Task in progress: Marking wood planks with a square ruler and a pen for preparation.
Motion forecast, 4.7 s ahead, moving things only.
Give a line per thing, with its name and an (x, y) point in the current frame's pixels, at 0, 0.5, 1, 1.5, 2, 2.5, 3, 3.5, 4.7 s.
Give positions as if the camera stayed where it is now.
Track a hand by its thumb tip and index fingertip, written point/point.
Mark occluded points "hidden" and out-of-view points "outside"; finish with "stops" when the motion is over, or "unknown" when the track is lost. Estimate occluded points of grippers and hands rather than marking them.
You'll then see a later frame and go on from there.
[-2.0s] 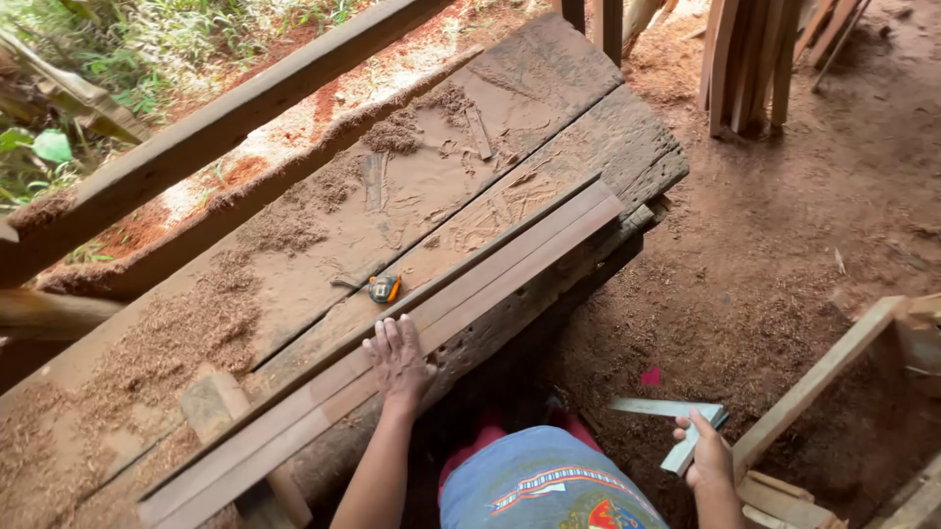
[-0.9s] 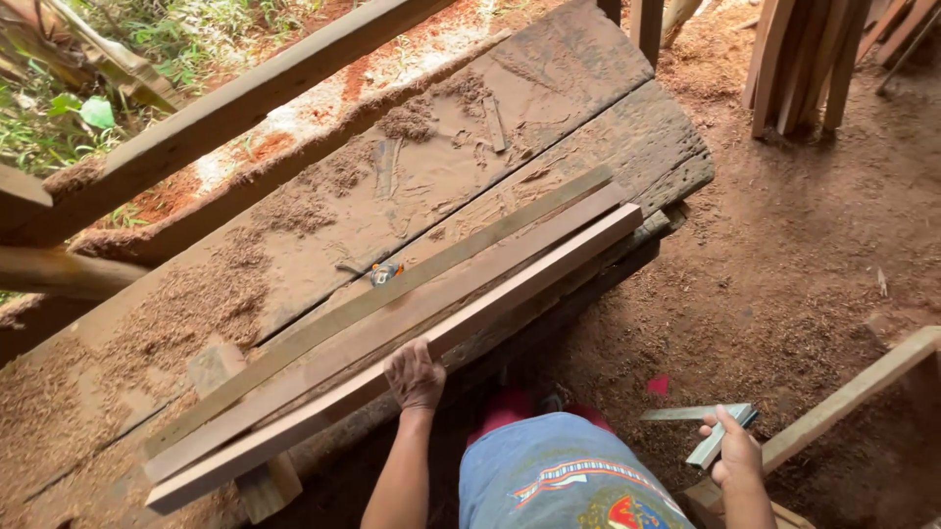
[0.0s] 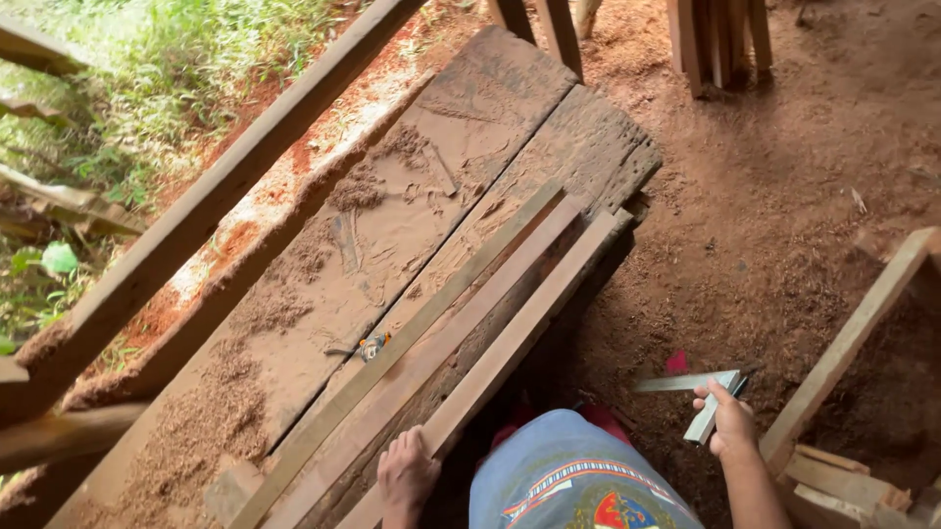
metal try square: (706, 385) (700, 368) (780, 281) (665, 222) (541, 249) (525, 249) stops
black pen: (740, 388) (728, 377) (827, 320) (746, 264) (597, 288) (594, 299) (595, 296) (595, 297) (604, 267)
long reddish wooden plank: (441, 429) (377, 417) (391, 412) (402, 402) (465, 375) stops
left hand: (428, 449)/(421, 430) (394, 437)/(361, 420) (401, 439)/(369, 418) (420, 420)/(390, 400) (581, 297)/(544, 257) (565, 310)/(550, 267) stops
right hand: (711, 379)/(707, 381) (702, 369)/(693, 371) (803, 307)/(796, 307) (728, 251)/(712, 255) (579, 290)/(573, 292) (569, 285)/(562, 285) (571, 282)/(562, 282) (571, 283)/(562, 285) (592, 263)/(590, 267)

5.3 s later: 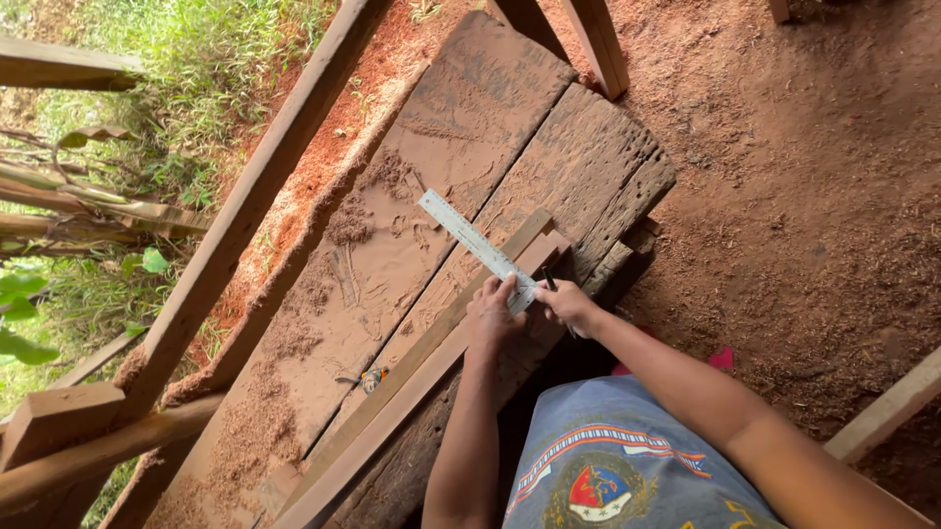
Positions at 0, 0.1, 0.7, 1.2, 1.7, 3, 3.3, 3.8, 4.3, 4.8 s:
metal try square: (485, 253) (494, 245) (498, 240) (496, 238) (499, 238) (502, 239) (500, 240) (499, 241) (534, 228) (552, 221)
black pen: (557, 298) (566, 290) (569, 286) (569, 284) (579, 262) (589, 261) (560, 258) (568, 272) (587, 251) (602, 254)
long reddish wooden plank: (409, 401) (409, 401) (409, 401) (409, 401) (409, 401) (409, 401) (409, 401) (409, 401) (428, 395) (422, 385)
left hand: (523, 316)/(513, 276) (531, 308)/(520, 267) (531, 306)/(523, 261) (530, 304)/(523, 261) (531, 305)/(525, 261) (534, 311)/(527, 265) (533, 310)/(528, 266) (535, 307)/(528, 263) (493, 366)/(458, 341) (387, 462)/(357, 451)
right hand: (534, 291)/(531, 294) (541, 281)/(535, 282) (544, 276)/(533, 272) (544, 277)/(535, 271) (561, 267)/(556, 262) (569, 271)/(570, 270) (542, 254)/(541, 250) (558, 277)/(559, 278) (564, 254)/(571, 257) (575, 243)/(584, 246)

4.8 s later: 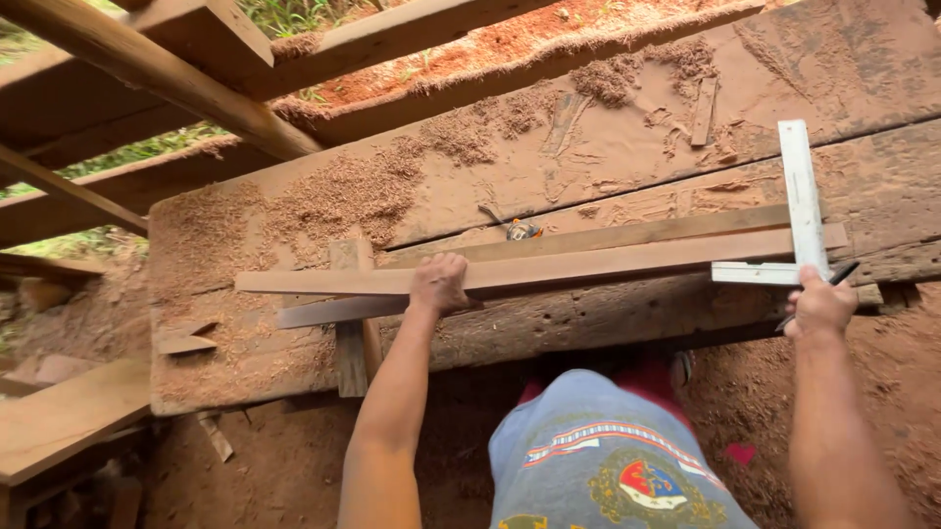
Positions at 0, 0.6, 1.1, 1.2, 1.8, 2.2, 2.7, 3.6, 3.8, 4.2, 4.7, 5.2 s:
metal try square: (804, 228) (629, 264) (546, 237) (537, 227) (538, 223) stops
black pen: (823, 291) (654, 332) (579, 312) (570, 307) (565, 307) (566, 306) (566, 305) (567, 305) (567, 305) (567, 305) (588, 324) (597, 271)
long reddish wooden plank: (538, 267) (537, 260) (563, 259) stops
left hand: (479, 301)/(462, 271) (496, 262)/(498, 258) (532, 311)/(523, 247) (525, 310)/(539, 256) (522, 298)/(542, 254) stops
right hand: (806, 263)/(810, 272) (646, 309)/(644, 308) (562, 291)/(558, 283) (552, 286)/(550, 281) (549, 284)/(547, 276) (551, 283)/(547, 275) (550, 284)/(546, 275) (550, 283)/(546, 273) (549, 283)/(545, 274) (549, 285)/(546, 274) (580, 287)/(572, 299) (586, 257)/(583, 256)

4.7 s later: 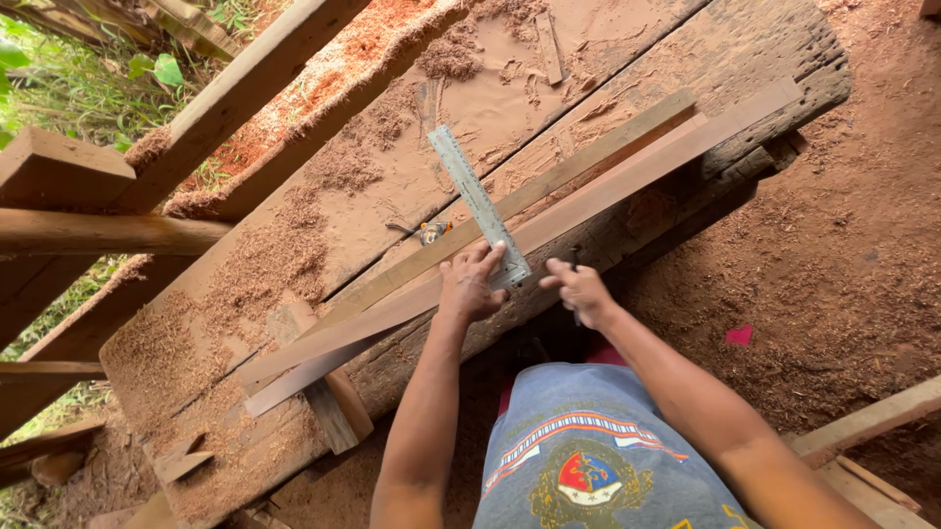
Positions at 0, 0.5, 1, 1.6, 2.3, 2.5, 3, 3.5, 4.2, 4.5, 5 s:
metal try square: (485, 216) (485, 215) (485, 219) (496, 224) (469, 245) (468, 249) (458, 243) stops
black pen: (575, 294) (559, 243) (566, 281) (549, 290) (518, 310) stops
left hand: (502, 297)/(501, 247) (501, 298)/(502, 246) (501, 297)/(502, 247) (491, 321)/(470, 251) (479, 333)/(458, 260) (481, 333)/(458, 261) (469, 322)/(469, 268) stops
right hand: (552, 263)/(550, 276) (542, 234)/(540, 234) (547, 273)/(555, 283) (523, 280)/(521, 279) (494, 304)/(490, 294) (495, 305)/(489, 295) (495, 297)/(490, 291) stops

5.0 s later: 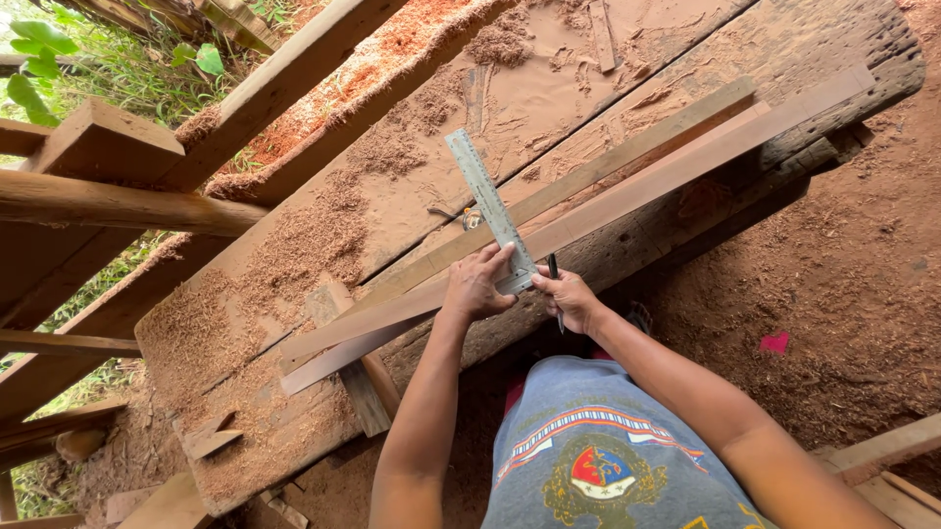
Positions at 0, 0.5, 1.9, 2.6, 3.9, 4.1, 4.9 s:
metal try square: (497, 217) (497, 218) (494, 220) (619, 208) (454, 241) stops
black pen: (557, 291) (557, 291) (576, 279) (672, 243) (518, 310) stops
long reddish wooden plank: (562, 231) (562, 231) (562, 231) (581, 226) (567, 233) stops
left hand: (511, 301)/(511, 246) (510, 301)/(511, 246) (509, 299)/(516, 258) (491, 324)/(436, 276) (470, 322)/(469, 273) stops
right hand: (534, 277)/(528, 271) (533, 278)/(527, 271) (557, 280)/(569, 286) (648, 244)/(648, 255) (492, 300)/(490, 294) stops

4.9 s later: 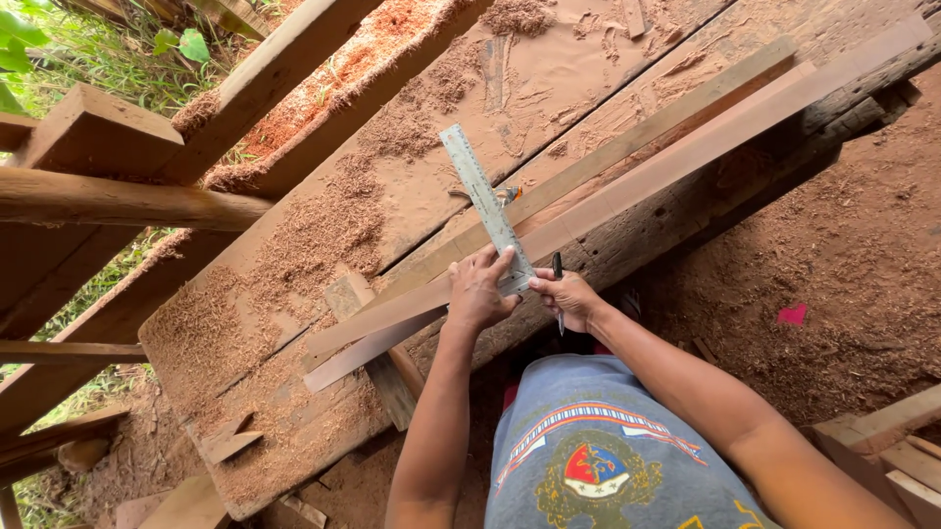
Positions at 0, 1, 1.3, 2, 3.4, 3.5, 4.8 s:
metal try square: (493, 219) (493, 218) (494, 218) (496, 217) (521, 270) (521, 270) (478, 259)
black pen: (559, 291) (563, 291) (636, 258) (569, 280) (605, 324) (606, 321) (570, 278)
left hand: (517, 302)/(511, 250) (516, 301)/(512, 248) (517, 302)/(514, 251) (520, 301)/(516, 251) (560, 304)/(551, 298) (563, 306)/(556, 299) (547, 297)/(540, 275)
right hand: (531, 281)/(525, 276) (535, 280)/(531, 280) (640, 227)/(622, 255) (550, 271)/(555, 271) (605, 340)/(588, 306) (607, 334)/(593, 305) (574, 289)/(555, 267)

